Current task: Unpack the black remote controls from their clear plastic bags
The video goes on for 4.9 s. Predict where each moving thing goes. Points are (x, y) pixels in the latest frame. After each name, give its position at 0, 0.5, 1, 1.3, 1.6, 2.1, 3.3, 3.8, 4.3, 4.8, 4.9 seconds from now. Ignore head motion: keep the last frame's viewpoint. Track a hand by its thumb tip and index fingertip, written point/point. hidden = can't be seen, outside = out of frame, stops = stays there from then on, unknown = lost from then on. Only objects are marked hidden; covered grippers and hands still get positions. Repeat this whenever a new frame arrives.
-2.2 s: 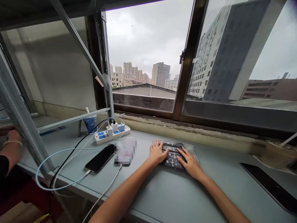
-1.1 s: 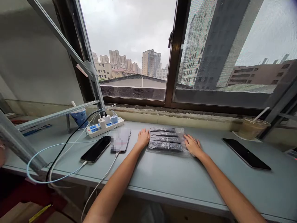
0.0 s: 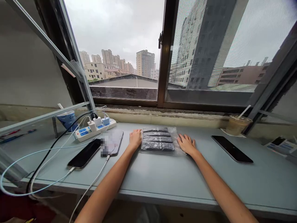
black remote control: (157, 146) (157, 146) (157, 146) (161, 147) (160, 145) (146, 141) (146, 146) stops
black remote control: (157, 139) (157, 139) (157, 139) (161, 139) (160, 138) (144, 135) (139, 137) stops
black remote control: (157, 134) (157, 134) (157, 134) (158, 135) (158, 133) (142, 131) (137, 132) stops
black remote in clear bag: (156, 130) (156, 130) (156, 130) (157, 130) (157, 129) (141, 128) (136, 128) stops
clear plastic bag: (160, 147) (160, 147) (160, 147) (165, 148) (164, 146) (150, 141) (152, 144) stops
clear plastic bag: (160, 139) (160, 139) (160, 139) (164, 139) (163, 138) (147, 135) (141, 136) stops
clear plastic bag: (160, 134) (160, 134) (160, 134) (162, 135) (161, 133) (145, 130) (140, 131) stops
left hand: (139, 133)/(142, 131) (138, 137)/(144, 132) (157, 136)/(155, 128) (171, 158)/(168, 133) (169, 153)/(166, 132) (157, 145)/(149, 130) (160, 142)/(157, 138) (161, 144)/(155, 138) (163, 146)/(158, 139) (163, 151)/(160, 142) (163, 150)/(160, 142)
right hand: (179, 139)/(179, 135) (177, 138)/(173, 135) (181, 135)/(179, 132) (182, 133)/(181, 128) (180, 133)/(179, 128) (179, 137)/(177, 133) (168, 139)/(167, 139) (168, 137)/(167, 141) (168, 139)/(165, 140) (165, 141)/(164, 144) (165, 142)/(164, 145)

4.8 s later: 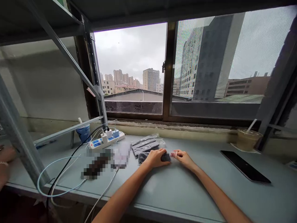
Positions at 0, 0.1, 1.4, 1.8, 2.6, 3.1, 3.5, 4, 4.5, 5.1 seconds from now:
black remote control: (155, 158) (155, 157) (173, 147) (191, 148) (193, 148) (192, 145) (197, 148) stops
black remote control: (147, 149) (147, 149) (147, 149) (147, 149) (147, 149) (148, 150) (155, 149) (158, 148) (160, 148) (186, 144)
clear plastic bag: (159, 157) (158, 157) (151, 150) (159, 153) (158, 161) stops
clear plastic bag: (149, 147) (149, 147) (149, 147) (149, 147) (151, 149) (152, 150) (158, 148) (161, 148) (164, 148) (163, 145)
left hand: (170, 164)/(166, 155) (170, 164)/(167, 155) (160, 153)/(157, 145) (168, 159)/(165, 142) (154, 151)/(150, 142) (154, 151)/(153, 148) (159, 151)/(160, 143) (162, 151)/(164, 143) (166, 153)/(169, 145) (156, 147)/(160, 141)
right hand: (172, 154)/(170, 157) (172, 154)/(171, 158) (188, 143)/(186, 145) (204, 145)/(204, 143) (195, 147)/(202, 143) (196, 150)/(193, 145) (182, 149)/(176, 146) (183, 144)/(175, 147) (177, 149)/(174, 148) (202, 139)/(197, 141)

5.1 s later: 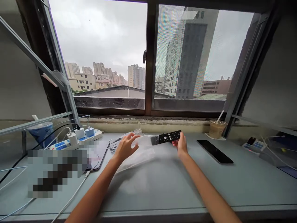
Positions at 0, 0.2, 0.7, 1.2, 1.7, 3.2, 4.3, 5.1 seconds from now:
black remote control: (166, 138) (173, 137) (164, 141) (167, 141) (171, 142) stops
black remote control: (123, 143) (123, 143) (123, 143) (125, 143) (127, 145) (131, 145) (132, 146) (136, 147)
clear plastic bag: (144, 141) (140, 137) (142, 155) (138, 154) stops
clear plastic bag: (126, 142) (126, 142) (126, 142) (129, 142) (131, 144) (135, 144) (137, 145) (140, 147)
left hand: (135, 144)/(140, 137) (133, 141)/(137, 136) (148, 165)/(149, 152) (132, 143)/(130, 136) (128, 148)/(128, 141) (133, 146)/(139, 140) (142, 148)/(141, 134) (147, 153)/(148, 140)
right hand: (181, 132)/(177, 134) (185, 135)/(185, 133) (167, 146)/(170, 141) (169, 143)/(171, 139) (173, 144)/(176, 141) (158, 140)/(156, 141) (159, 141)/(154, 145) (155, 145)/(153, 150)

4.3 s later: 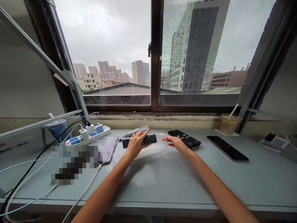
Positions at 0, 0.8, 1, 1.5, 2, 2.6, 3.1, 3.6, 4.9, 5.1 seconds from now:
black remote control: (140, 141) (144, 142) (144, 142) (145, 143) (157, 134) (176, 132) (171, 136) (169, 138) (171, 139) (171, 139)
clear plastic bag: (144, 141) (148, 142) (148, 142) (148, 143) (150, 135) (144, 139) (141, 149) (137, 150) stops
left hand: (149, 143)/(148, 129) (154, 148)/(155, 135) (155, 147)/(156, 135) (155, 148)/(156, 136) (147, 141)/(150, 130) (139, 139)/(143, 140) (150, 151)/(154, 151) (152, 146)/(151, 141) (132, 138)/(132, 131) (133, 138)/(133, 134)
right hand: (167, 136)/(162, 140) (163, 140)/(161, 145) (164, 139)/(163, 146) (162, 143)/(161, 147) (174, 130)/(171, 133) (187, 129)/(187, 128) (172, 140)/(175, 135) (174, 144)/(174, 141) (172, 144)/(167, 142) (170, 144)/(165, 141)

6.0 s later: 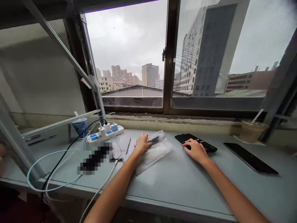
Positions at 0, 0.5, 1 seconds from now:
left hand: (154, 143)/(149, 137) (96, 165)/(98, 156) (90, 168)/(87, 159)

